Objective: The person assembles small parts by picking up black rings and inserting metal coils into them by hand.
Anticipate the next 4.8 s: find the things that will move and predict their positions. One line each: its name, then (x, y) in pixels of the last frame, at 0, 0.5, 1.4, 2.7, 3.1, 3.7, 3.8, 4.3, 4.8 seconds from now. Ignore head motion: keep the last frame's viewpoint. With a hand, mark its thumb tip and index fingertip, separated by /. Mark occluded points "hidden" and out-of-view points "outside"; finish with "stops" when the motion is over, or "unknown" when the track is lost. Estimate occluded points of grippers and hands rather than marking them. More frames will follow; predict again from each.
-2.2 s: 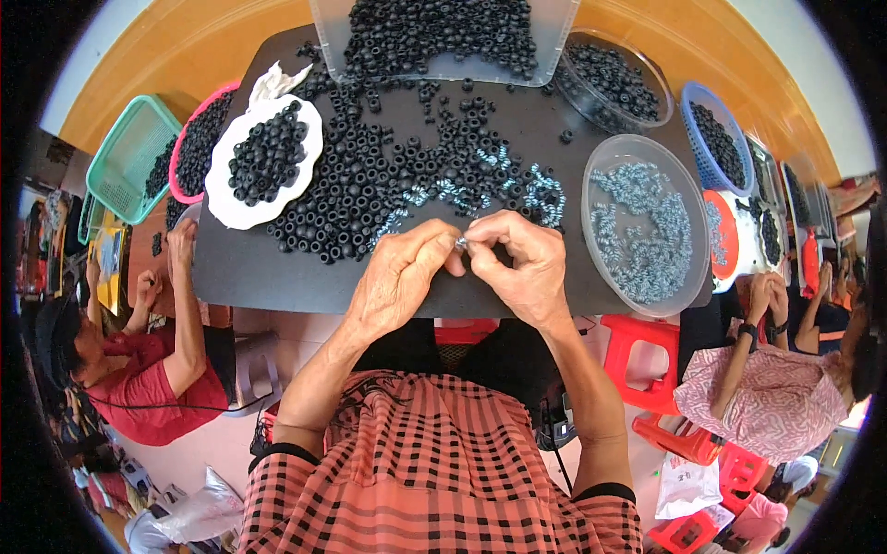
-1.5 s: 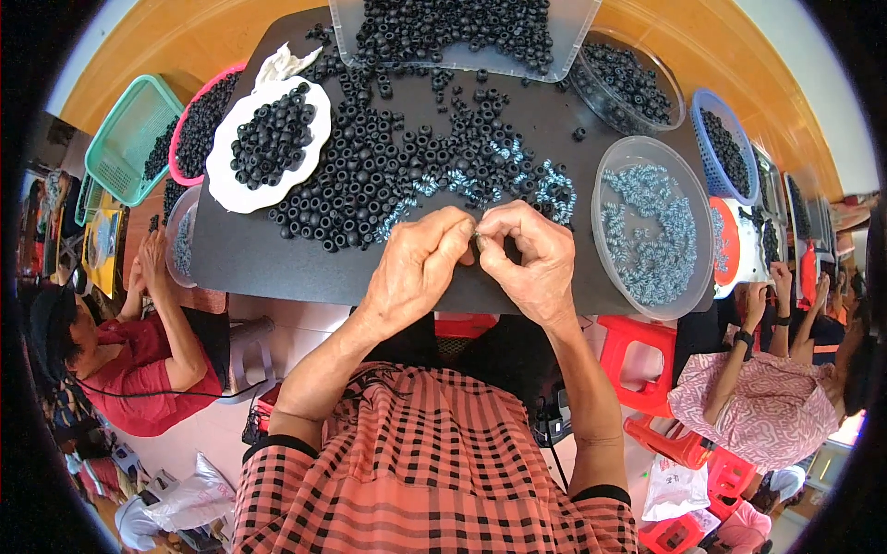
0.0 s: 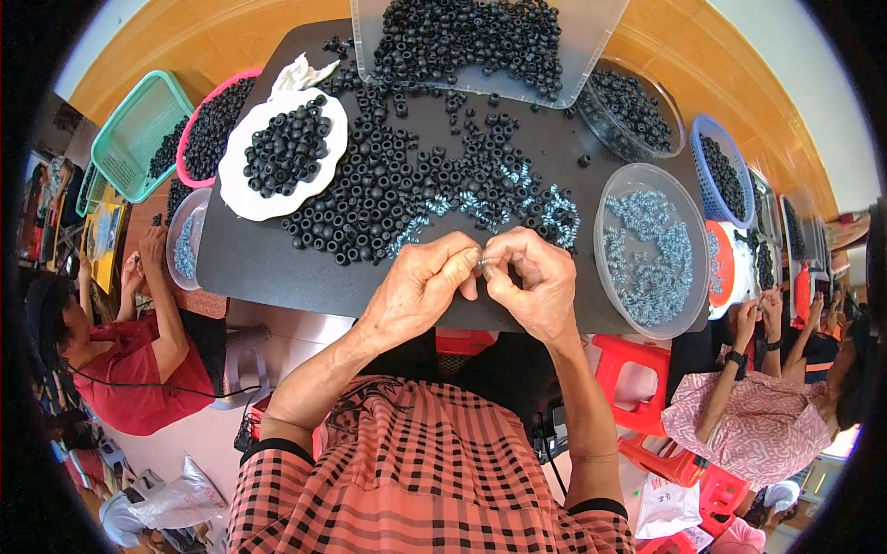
left hand: (474, 260)/(476, 268) (474, 271)/(483, 249) (481, 270)/(483, 255) (474, 265)/(477, 258) (477, 268)/(477, 255) (469, 265)/(474, 258) (465, 257)/(467, 256) (470, 255)/(473, 257) (464, 259)/(469, 243)
right hand: (483, 268)/(490, 256) (489, 268)/(496, 257) (493, 268)/(497, 256) (482, 270)/(491, 257) (487, 262)/(488, 255) (486, 265)/(487, 259) (485, 266)/(485, 263) (485, 270)/(488, 262) (496, 254)/(501, 241)

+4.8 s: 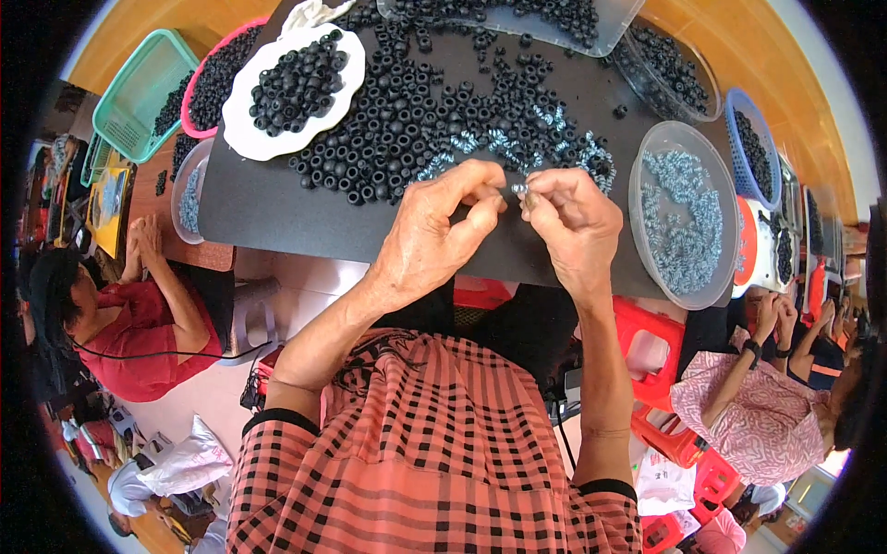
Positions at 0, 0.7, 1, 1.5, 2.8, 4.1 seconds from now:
small blue metal coil: (520, 190) (509, 194) (509, 197) stops
right hand: (525, 200)/(532, 186) (515, 204)/(521, 195) (512, 207)/(521, 202) (510, 212)/(518, 202) stops

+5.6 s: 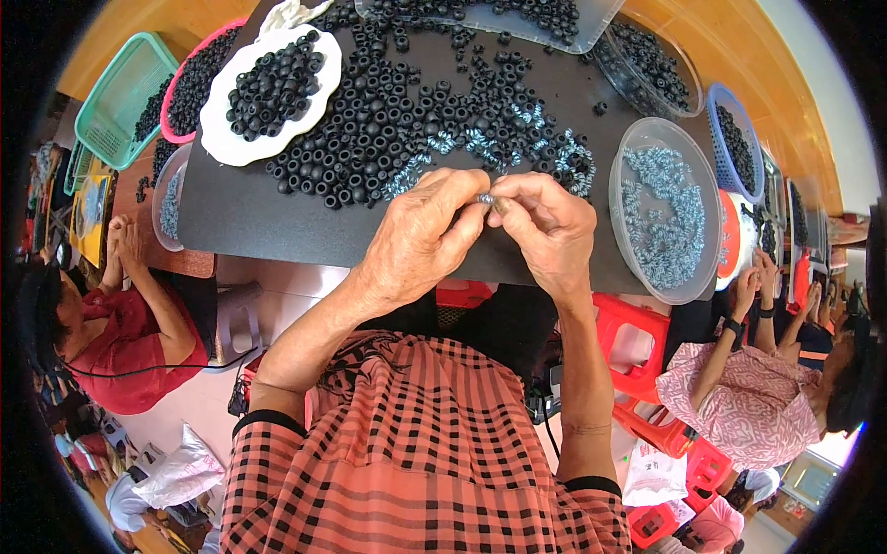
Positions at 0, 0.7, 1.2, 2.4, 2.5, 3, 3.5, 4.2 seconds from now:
left hand: (477, 211)/(484, 187) (480, 210)/(484, 197) (481, 213)/(484, 197) (485, 210)/(488, 201) (486, 205)/(489, 203) (486, 207)/(490, 204) (485, 196)/(494, 227) (486, 198)/(495, 220)

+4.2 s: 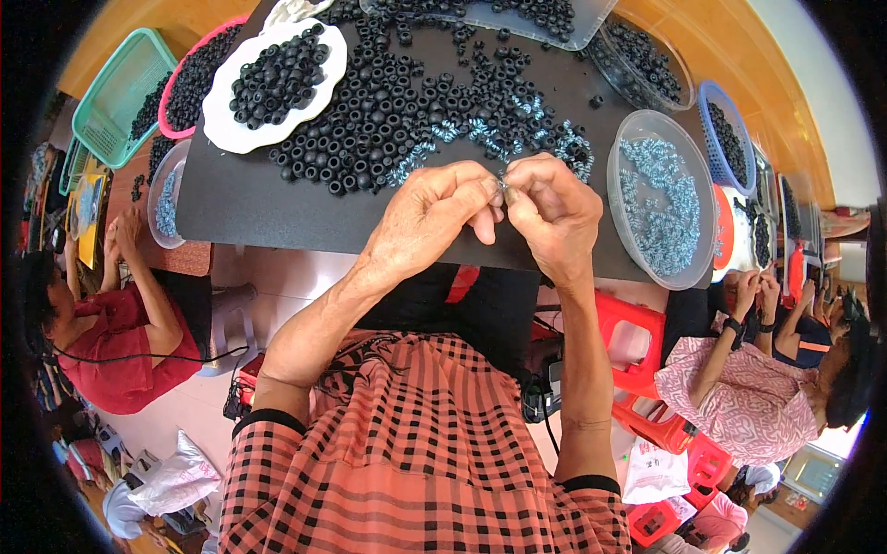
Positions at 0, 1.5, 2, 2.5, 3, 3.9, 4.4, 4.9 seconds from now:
small blue metal coil: (502, 183) (489, 182) (495, 173) (489, 170) (490, 168) (503, 171) stops
left hand: (488, 184)/(497, 207) (481, 195)/(478, 183) (483, 184)/(487, 179) (479, 173)/(488, 167) (474, 167)/(489, 170) (488, 181)/(495, 168) stops
right hand: (509, 197)/(508, 183) (501, 189)/(501, 177) (500, 185)/(505, 173) (499, 183)/(495, 170) (500, 177)/(501, 158) (506, 179)/(507, 166) stops

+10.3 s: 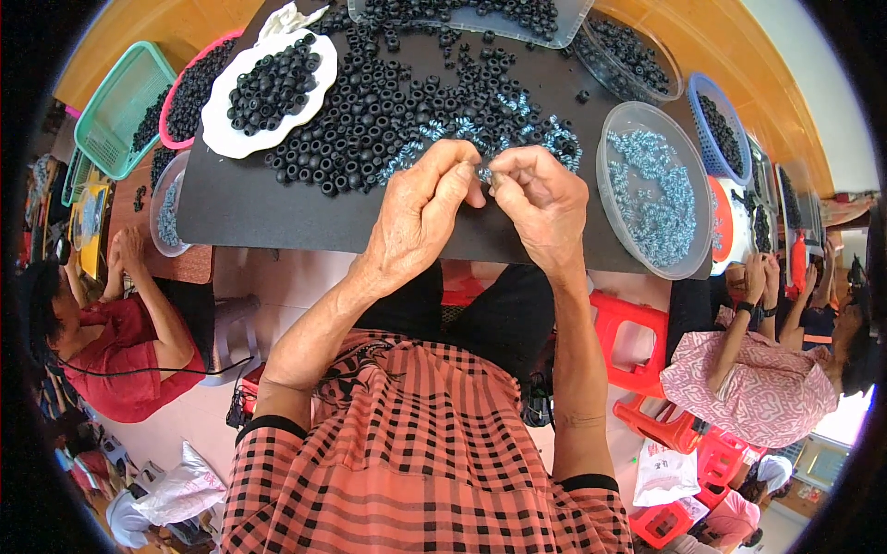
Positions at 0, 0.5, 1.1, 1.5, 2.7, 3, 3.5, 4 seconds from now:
left hand: (467, 165)/(476, 168) (479, 184)/(476, 183) (476, 186)/(475, 186) (473, 183)/(474, 184) (475, 188)/(470, 184) (473, 189)/(469, 182) (469, 188)/(470, 174) (473, 188)/(475, 180)

